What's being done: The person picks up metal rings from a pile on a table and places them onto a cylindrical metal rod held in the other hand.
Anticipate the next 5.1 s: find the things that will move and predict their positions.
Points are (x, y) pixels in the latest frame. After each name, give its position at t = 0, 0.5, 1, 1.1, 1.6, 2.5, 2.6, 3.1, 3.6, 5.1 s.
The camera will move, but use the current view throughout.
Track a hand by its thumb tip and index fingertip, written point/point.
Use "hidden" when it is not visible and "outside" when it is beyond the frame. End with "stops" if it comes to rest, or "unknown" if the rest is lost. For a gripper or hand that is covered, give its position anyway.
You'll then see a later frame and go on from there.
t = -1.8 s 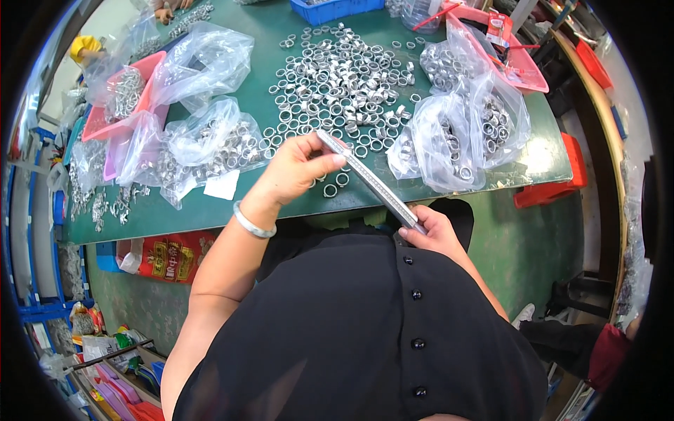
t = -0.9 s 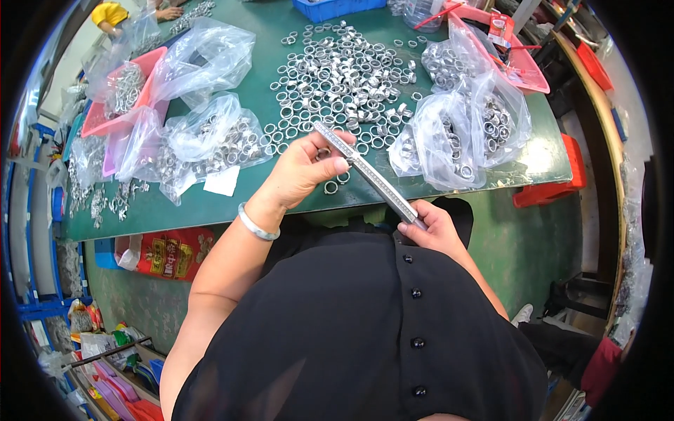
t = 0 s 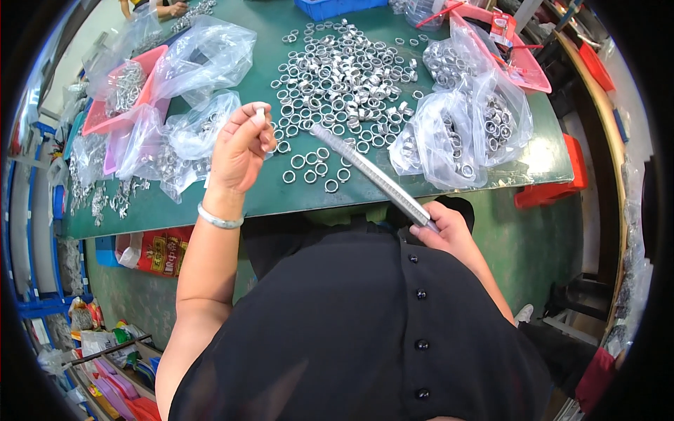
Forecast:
tapered metal ring-sizing rod: (377, 177) (382, 175) (376, 185) (374, 186) (373, 182) (365, 178) (364, 177) (370, 177) (372, 178) (363, 184)
silver metal ring: (332, 185) (332, 186) (299, 132) (301, 129) (317, 134) (344, 160) (343, 160) (279, 147) hidden hidden
silver metal ring: hidden hidden hidden hidden hidden hidden hidden (320, 169) (320, 168) (333, 163)
left hand: (255, 116)/(267, 111) (335, 192)/(326, 176) (286, 127)/(307, 131) (286, 125)/(308, 128) (300, 132)/(324, 131) (341, 165)/(351, 152) (339, 163)/(351, 153) (279, 135)/(288, 128) (330, 178)/(312, 165) (333, 172)/(331, 128)
right hand: (413, 227)/(418, 221) (412, 227)/(414, 222) (410, 234)/(414, 230) (408, 234)/(412, 230) (404, 232)/(409, 231) (398, 229)/(402, 224) stops

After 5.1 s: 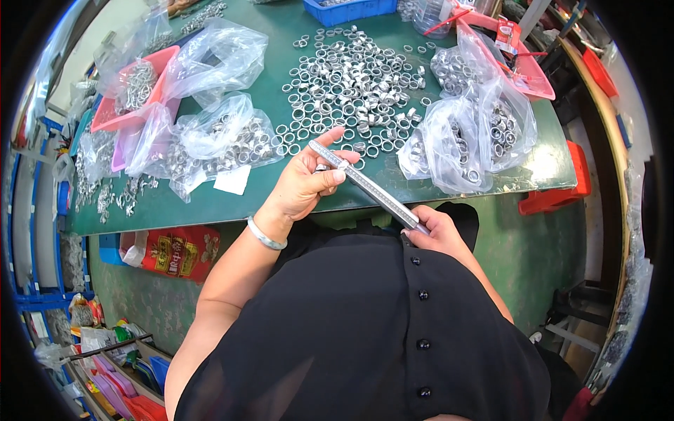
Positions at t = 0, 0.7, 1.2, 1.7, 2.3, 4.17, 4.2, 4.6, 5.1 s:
tapered metal ring-sizing rod: (371, 187) (371, 187) (375, 184) (376, 183) (387, 182) (367, 187) (367, 186) (366, 188) (374, 186)
silver metal ring: (343, 165) (345, 168) (314, 146) hidden hidden hidden hidden hidden hidden
silver metal ring: hidden hidden hidden hidden hidden (345, 171) (345, 171) (344, 173) (283, 143)
left hand: (343, 174)/(341, 132) (345, 174)/(342, 136) (313, 150)/(308, 119) (127, 119)/(119, 113) (225, 112)/(222, 101) (345, 183)/(347, 163) (346, 183)/(348, 163) (344, 183)/(346, 163) (286, 145)/(291, 133)

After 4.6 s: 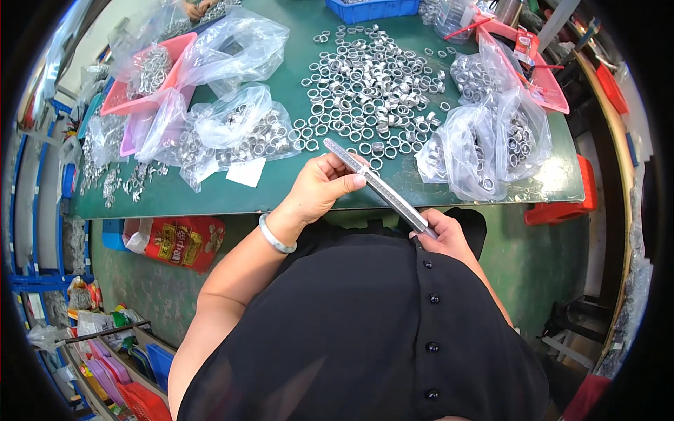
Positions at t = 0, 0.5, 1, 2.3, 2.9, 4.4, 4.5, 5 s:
tapered metal ring-sizing rod: (381, 188) (389, 187) (390, 188) (382, 192) (384, 192) (393, 183) stops
silver metal ring: (362, 172) (302, 137) hidden hidden hidden hidden hidden (343, 135)
silver metal ring: hidden (337, 176) (333, 164) (358, 173) (297, 149) hidden hidden hidden
left hand: (362, 182)/(365, 162) (305, 139)/(311, 128) (341, 167)/(333, 160) (358, 184)/(363, 167) (305, 159)/(306, 139) (168, 107)/(156, 97) (215, 110)/(215, 90) (340, 139)/(347, 103)

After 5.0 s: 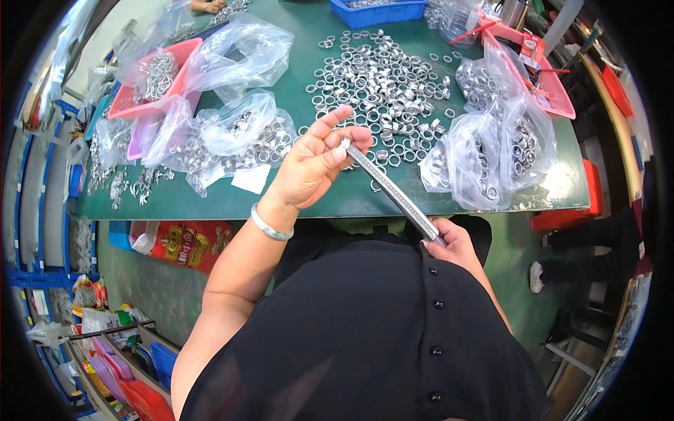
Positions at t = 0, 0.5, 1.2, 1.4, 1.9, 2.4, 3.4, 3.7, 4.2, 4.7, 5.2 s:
tapered metal ring-sizing rod: (396, 194) (392, 193) (388, 192) (388, 193) (388, 194) (393, 191) (401, 188) (394, 184) (393, 187) (391, 188) (409, 181)
silver metal ring: (345, 144) (358, 163) (371, 176) (371, 177) (371, 179) (310, 127) hidden hidden hidden hidden hidden
silver metal ring: hidden hidden hidden hidden hidden hidden (346, 133) (380, 166) (378, 169) (373, 169) (343, 132)
left hand: (343, 148)/(350, 112) (359, 174)/(365, 131) (375, 188)/(376, 162) (375, 188)/(376, 171) (376, 191)/(373, 175) (313, 133)/(321, 127) (342, 136)/(353, 129) (374, 168)/(383, 158) (376, 175)/(384, 161) (367, 167)/(376, 161) (337, 134)/(342, 131)

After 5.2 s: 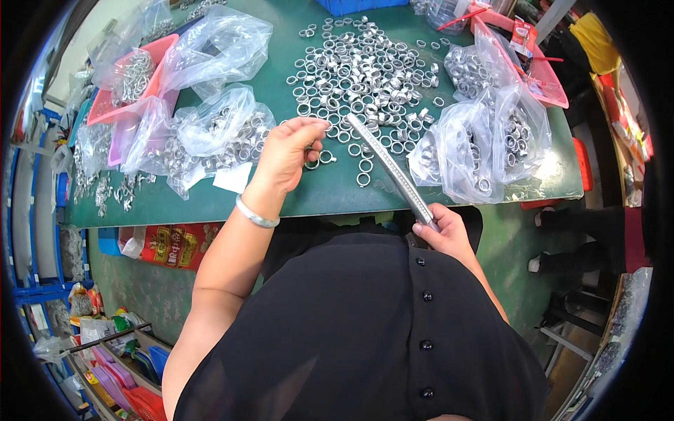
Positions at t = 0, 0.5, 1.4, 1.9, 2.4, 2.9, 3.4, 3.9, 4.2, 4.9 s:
tapered metal ring-sizing rod: (396, 173) (403, 170) (390, 180) (381, 182) (379, 181) (389, 176) (400, 175) (399, 174) (401, 176) (389, 179)
silver metal ring: hidden hidden (338, 129) (357, 160) (332, 143) hidden hidden hidden hidden hidden
left hand: (319, 127)/(324, 123) (343, 146)/(338, 144) (338, 134)/(337, 122) (355, 172)/(358, 151) (329, 147)/(335, 136) (130, 111)/(120, 113) (213, 108)/(218, 102) (346, 167)/(348, 142) (350, 155)/(352, 142) (354, 151)/(357, 113)

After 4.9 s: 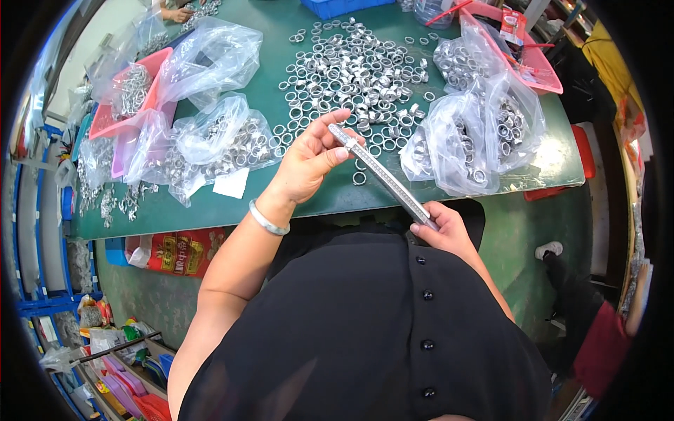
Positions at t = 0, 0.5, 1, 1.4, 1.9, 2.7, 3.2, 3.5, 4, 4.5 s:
tapered metal ring-sizing rod: (385, 177) (381, 182) (378, 180) (379, 181) (385, 179) (395, 172) (402, 175) (413, 179) (409, 181) (396, 169)
silver metal ring: (350, 144) (354, 158) (359, 164) (358, 165) (263, 107) hidden hidden hidden hidden hidden
metal ring with small knob: (320, 158) (320, 158) (320, 158) (320, 158) (320, 158) (307, 142) (76, 82) (94, 77) hidden hidden
left hand: (346, 150)/(347, 113) (351, 162)/(350, 120) (359, 172)/(358, 130) (360, 176)/(354, 131) (265, 114)/(251, 89) (311, 146)/(306, 131) (81, 77)/(78, 78) (97, 81)/(92, 78) (84, 77)/(80, 71) (280, 154)/(280, 135)
right hand: (412, 228)/(416, 223) (411, 230)/(415, 225) (409, 229)/(412, 224) (409, 230)/(412, 223) (413, 229)/(416, 225) (418, 225)/(423, 220) (421, 224)/(429, 220) (427, 228)/(437, 226) (427, 228)/(436, 225) (417, 222)/(422, 219)

